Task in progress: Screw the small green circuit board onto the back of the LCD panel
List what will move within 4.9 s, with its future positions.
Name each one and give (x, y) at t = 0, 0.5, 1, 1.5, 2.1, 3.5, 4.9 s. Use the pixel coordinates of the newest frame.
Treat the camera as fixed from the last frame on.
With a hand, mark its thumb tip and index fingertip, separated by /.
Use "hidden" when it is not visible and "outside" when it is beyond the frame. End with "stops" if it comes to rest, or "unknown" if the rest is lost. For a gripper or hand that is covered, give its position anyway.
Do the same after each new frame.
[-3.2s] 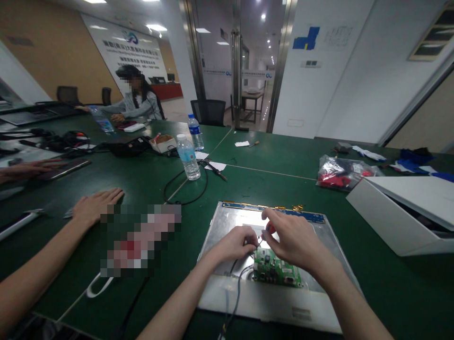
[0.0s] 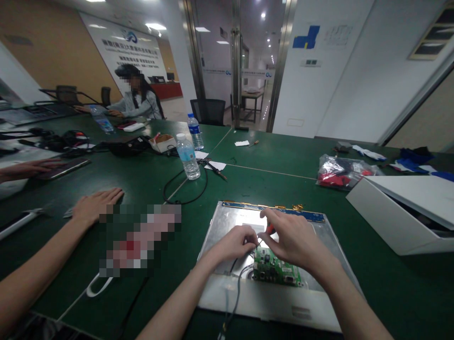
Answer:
right hand: (265, 234)/(262, 223) (266, 231)/(265, 225) (267, 231)/(266, 223) (266, 230)/(267, 227) (266, 230)/(267, 225) (267, 233)/(263, 224) (264, 221)/(265, 217)

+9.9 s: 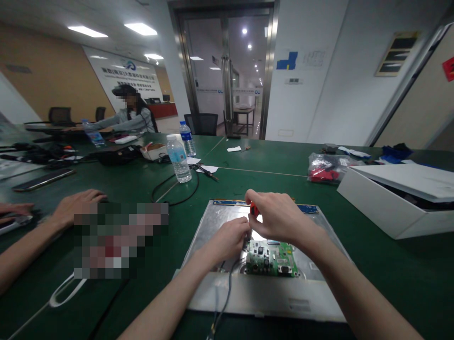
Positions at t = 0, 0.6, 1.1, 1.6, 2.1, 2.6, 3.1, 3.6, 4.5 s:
right hand: (253, 215)/(251, 208) (249, 217)/(248, 209) (250, 219)/(250, 211) (243, 217)/(249, 207) (244, 214)/(252, 206) (245, 214)/(253, 206) (244, 213)/(254, 208) (246, 212)/(253, 209) (250, 210)/(255, 207)

